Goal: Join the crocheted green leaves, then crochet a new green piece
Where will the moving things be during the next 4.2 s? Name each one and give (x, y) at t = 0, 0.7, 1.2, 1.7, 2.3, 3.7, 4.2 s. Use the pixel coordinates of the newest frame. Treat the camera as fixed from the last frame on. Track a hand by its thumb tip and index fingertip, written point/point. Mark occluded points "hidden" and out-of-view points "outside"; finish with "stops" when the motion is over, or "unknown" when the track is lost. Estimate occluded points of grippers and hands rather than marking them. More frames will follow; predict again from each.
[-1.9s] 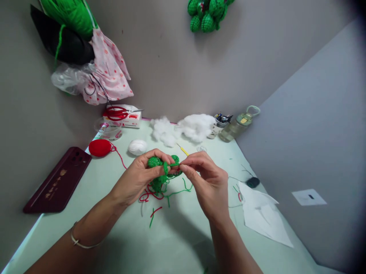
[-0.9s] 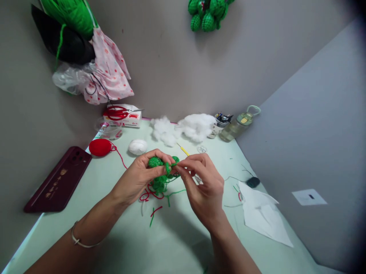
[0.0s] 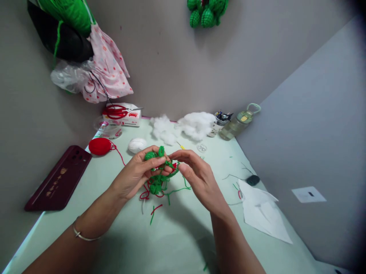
green crocheted piece with red and white trim: (161, 163) (171, 165) (164, 164) (163, 163) (169, 186) (166, 174) (164, 173)
metal yarn needle: hidden hidden hidden (181, 160) hidden hidden (172, 165)
left hand: (169, 158)/(166, 158) (167, 157)/(164, 149) (168, 156)/(164, 150) (166, 157)/(163, 155) (181, 185)/(176, 188) (166, 153)/(174, 163) (164, 151)/(172, 160)
right hand: (176, 164)/(172, 159) (182, 164)/(177, 152) (172, 167)/(171, 161) (190, 160)/(185, 164) (194, 152)/(195, 159) (226, 144)/(228, 143) (180, 168)/(173, 167)

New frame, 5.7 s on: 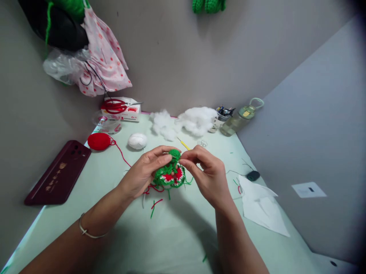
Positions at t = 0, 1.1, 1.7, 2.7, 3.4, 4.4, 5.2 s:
left hand: (173, 155)/(177, 153) (177, 160)/(175, 157) (180, 168)/(178, 166) (169, 148)/(176, 154) (173, 156)/(178, 158) stops
right hand: (181, 159)/(180, 163) (183, 159)/(179, 166) (234, 138)/(234, 147) (187, 166)/(181, 167) (185, 163)/(179, 165) (187, 164)/(181, 167) (184, 164)/(182, 166)

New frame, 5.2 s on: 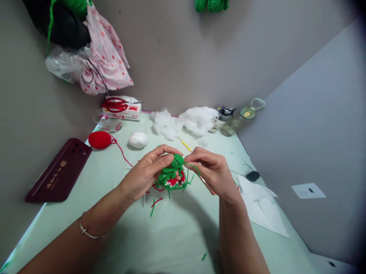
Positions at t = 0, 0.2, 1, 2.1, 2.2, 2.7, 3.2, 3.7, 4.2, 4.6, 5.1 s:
green crocheted piece with red and white trim: (172, 172) (172, 171) (169, 170) (170, 167) (169, 166) (169, 166) (168, 166) (167, 165) (168, 165) stops
metal yarn needle: (184, 164) (183, 160) hidden (211, 147) (186, 154) (180, 159) (179, 161) (180, 161) (178, 158) (179, 161) (178, 163)
left hand: (175, 154)/(178, 156) (176, 159)/(180, 153) (179, 161)/(175, 157) (177, 155)/(175, 156) (175, 153)/(174, 154) (172, 152)/(175, 153) (174, 153)/(173, 152) (174, 153)/(172, 151) (176, 156)/(171, 150) (178, 162)/(172, 155) (178, 163)/(171, 156)
right hand: (185, 164)/(183, 165) (185, 161)/(183, 160) (184, 162)/(180, 167) (218, 150)/(218, 151) (197, 159)/(192, 161) (189, 164)/(182, 168) (187, 166)/(182, 169) (187, 167)/(183, 170) (186, 165)/(181, 169) (182, 162)/(180, 167) (178, 161)/(181, 165)

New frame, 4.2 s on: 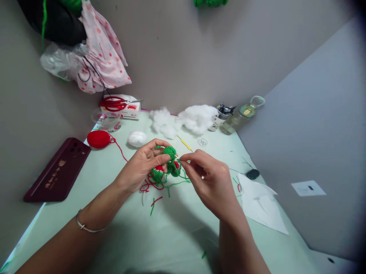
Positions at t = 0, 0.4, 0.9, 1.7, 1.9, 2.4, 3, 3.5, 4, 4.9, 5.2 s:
green crocheted piece with red and white trim: (166, 164) (168, 165) (169, 165) (165, 167) (168, 168) (168, 177) (164, 166) (162, 163) (162, 162) (168, 166) (172, 173)
metal yarn needle: (177, 157) (178, 159) (177, 161) (177, 156) (180, 155) (191, 153) (206, 149) (176, 161) (174, 161) hidden hidden
left hand: (175, 155)/(170, 149) (177, 160)/(171, 153) (177, 161)/(170, 154) (179, 165)/(176, 159) (179, 167)/(178, 162) (182, 175)/(181, 172) (172, 161)/(175, 155) (170, 160)/(173, 151) (173, 165)/(171, 154) (175, 172)/(175, 166) (182, 180)/(184, 176)
right hand: (185, 164)/(180, 167) (181, 161)/(179, 166) (177, 159)/(180, 163) (181, 160)/(179, 164) (182, 155)/(182, 162) (186, 148)/(186, 158) (212, 151)/(211, 153) (185, 167)/(178, 169) (181, 165)/(176, 169) (180, 163)/(176, 168) (190, 152)/(192, 159)

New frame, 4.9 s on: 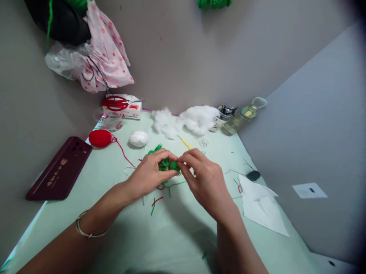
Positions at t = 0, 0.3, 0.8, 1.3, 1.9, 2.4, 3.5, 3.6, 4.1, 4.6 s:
green crocheted piece with red and white trim: (169, 166) (174, 173) (170, 172) (167, 165) (165, 164) (169, 167) (164, 165) (161, 162) (167, 180) (167, 207)
metal yarn needle: hidden hidden (218, 137) (187, 157) (184, 161) (183, 162) (177, 160) (176, 157) hidden hidden
left hand: (176, 172)/(177, 166) (183, 180)/(185, 177) (181, 172)/(184, 163) (175, 162)/(174, 153) (173, 162)/(172, 152) (180, 166)/(175, 158) (174, 169)/(176, 167) (173, 165)/(177, 161) (183, 177)/(183, 180) (173, 184)/(178, 194)
right hand: (181, 163)/(177, 168) (192, 152)/(194, 159) (219, 144)/(217, 143) (197, 159)/(192, 164) (194, 164)/(191, 170) (186, 163)/(186, 170) (180, 159)/(179, 166) (177, 159)/(176, 165) (195, 150)/(197, 159) (198, 158)/(199, 167)

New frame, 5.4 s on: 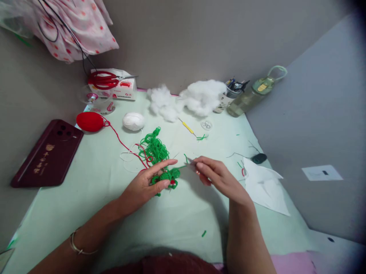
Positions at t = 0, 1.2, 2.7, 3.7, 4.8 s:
green crocheted piece with red and white trim: (166, 180) hidden (137, 186) (145, 195) (145, 120)
right hand: (197, 163)/(192, 169) (195, 166)/(192, 168) (162, 150)/(160, 159) (89, 34)/(88, 34) (155, 124)/(155, 105)

